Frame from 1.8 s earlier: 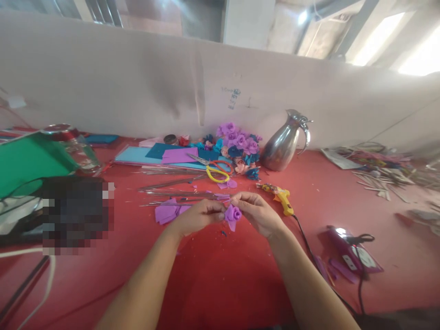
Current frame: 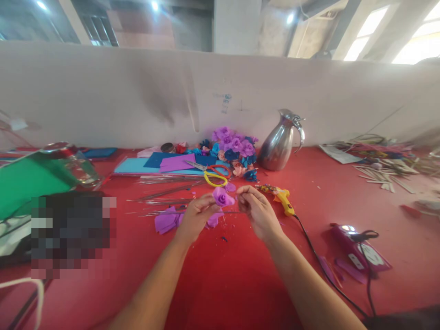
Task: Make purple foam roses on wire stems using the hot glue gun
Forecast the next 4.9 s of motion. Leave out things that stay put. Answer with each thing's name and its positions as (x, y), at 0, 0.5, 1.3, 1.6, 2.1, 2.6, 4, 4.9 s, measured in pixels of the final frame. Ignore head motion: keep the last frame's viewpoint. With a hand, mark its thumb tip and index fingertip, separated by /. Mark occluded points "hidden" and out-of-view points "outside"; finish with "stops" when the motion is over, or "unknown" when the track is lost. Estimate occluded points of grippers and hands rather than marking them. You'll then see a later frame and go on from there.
purple foam rose: (221, 197) (223, 192) (220, 197) (220, 197) (221, 197) (222, 197) (214, 214) (210, 217)
left hand: (223, 206)/(225, 206) (225, 205)/(223, 206) (211, 201)/(214, 209) (211, 202)/(214, 209) (215, 204)/(218, 208) (216, 203)/(218, 207) (210, 198)/(213, 205) (209, 203)/(207, 210)
right hand: (240, 195)/(238, 195) (222, 204)/(219, 203) (221, 208)/(221, 209) (223, 207)/(222, 208) (225, 206)/(223, 208) (222, 206)/(222, 208) (218, 214)/(217, 219) (214, 220)/(215, 227)

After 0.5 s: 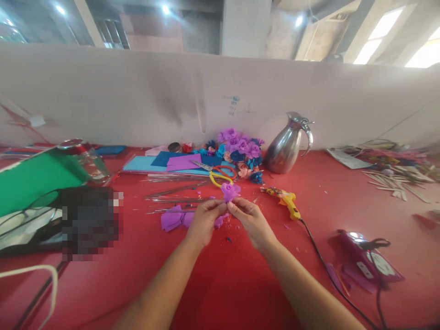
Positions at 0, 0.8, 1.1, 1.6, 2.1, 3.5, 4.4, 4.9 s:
purple foam rose: (230, 192) (226, 197) (226, 197) (227, 197) (228, 197) (220, 213) stops
left hand: (232, 205)/(229, 206) (217, 200)/(220, 208) (217, 201)/(220, 208) (221, 203)/(224, 207) (223, 203)/(224, 207) (217, 197)/(219, 204) (215, 203)/(213, 209) (214, 201)/(216, 211)
right hand: (228, 204)/(225, 203) (227, 208)/(227, 209) (228, 207)/(227, 208) (231, 207)/(228, 208) (227, 206)/(227, 208) (224, 213)/(222, 218) (220, 220)/(221, 226) (217, 220)/(217, 223)

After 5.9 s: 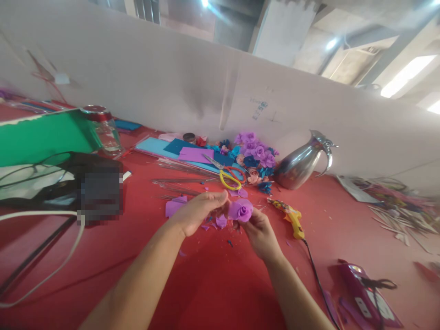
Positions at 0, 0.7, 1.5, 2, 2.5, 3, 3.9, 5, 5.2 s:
purple foam rose: (241, 211) (245, 198) (240, 196) (241, 200) (238, 200) (240, 201) (242, 203) (239, 202) (239, 201)
left hand: (232, 196)/(231, 214) (247, 210)/(249, 210) (238, 204)/(240, 202) (232, 204)/(236, 208) (231, 203)/(234, 202) (230, 204)/(234, 201) (238, 208)/(239, 203) (237, 206)/(238, 201) (237, 205)/(237, 200)
right hand: (237, 216)/(235, 221) (246, 209)/(242, 214) (245, 205)/(245, 209) (256, 204)/(253, 213) (252, 209)/(251, 213) (252, 206)/(250, 213) (258, 200)/(253, 210) (256, 201)/(253, 209) (252, 205)/(249, 212)

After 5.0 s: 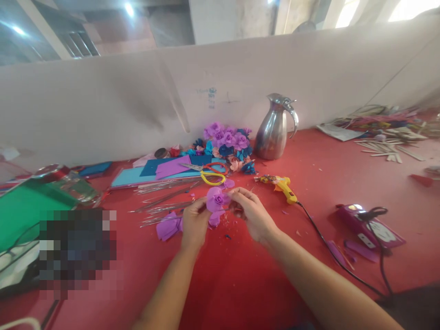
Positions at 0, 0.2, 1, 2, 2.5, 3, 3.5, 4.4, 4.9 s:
purple foam rose: (217, 200) (215, 199) (212, 199) (217, 199) (216, 199) (212, 195) (215, 197) (218, 202) (219, 209)
left hand: (218, 204)/(218, 198) (217, 204)/(217, 198) (219, 205)/(217, 200) (221, 205)/(221, 201) (219, 205)/(220, 206) (214, 200)/(216, 196) (215, 202)/(218, 197) (214, 201)/(221, 206) (216, 205)/(224, 212)
right hand: (227, 194)/(230, 201) (225, 199)/(227, 206) (217, 207)/(223, 211) (225, 197)/(229, 206) (223, 197)/(227, 208) (242, 197)/(245, 206) (228, 199)/(226, 194) (229, 200)/(223, 200) (226, 203)/(221, 203)

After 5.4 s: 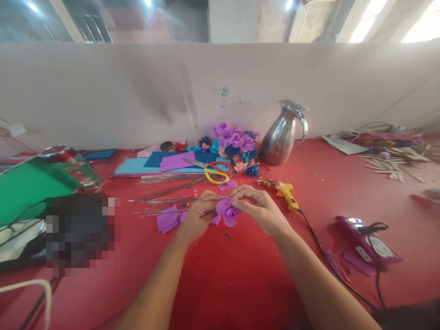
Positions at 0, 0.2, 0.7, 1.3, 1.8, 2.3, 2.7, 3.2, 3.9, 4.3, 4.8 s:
purple foam rose: (227, 211) (226, 211) (223, 205) (222, 205) (222, 205) (224, 198) (222, 196) (219, 198) (220, 200) stops
left hand: (225, 207)/(227, 219) (223, 206)/(227, 217) (219, 200)/(222, 211) (219, 201)/(222, 210) (221, 204)/(224, 209) (222, 203)/(226, 202) (218, 202)/(222, 199) (213, 198)/(214, 198) (212, 199)/(217, 199) stops
right hand: (232, 201)/(232, 207) (233, 201)/(232, 205) (233, 199)/(234, 205) (232, 204)/(230, 204) (233, 201)/(230, 204) (237, 196)/(237, 198) (240, 194)/(241, 200) (233, 199)/(232, 205) (232, 203)/(230, 202) (230, 200)/(227, 203) (230, 204)/(227, 201)

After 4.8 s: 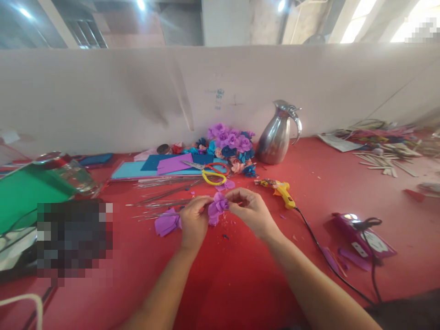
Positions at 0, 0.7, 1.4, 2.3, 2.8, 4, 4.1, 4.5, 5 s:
left hand: (211, 203)/(216, 203) (212, 205)/(219, 204) (211, 205)/(216, 203) (208, 205)/(213, 203) (218, 206)/(216, 205) (225, 208)/(222, 205) (225, 209)/(222, 206) (224, 210)/(223, 208) (222, 208)/(221, 203)
right hand: (227, 205)/(224, 202) (225, 199)/(227, 205) (225, 201)/(226, 206) (223, 206)/(224, 209) (220, 208)/(223, 211) (226, 206)/(221, 206) (225, 207)/(219, 206) (226, 214)/(216, 213) (228, 211)/(222, 209)

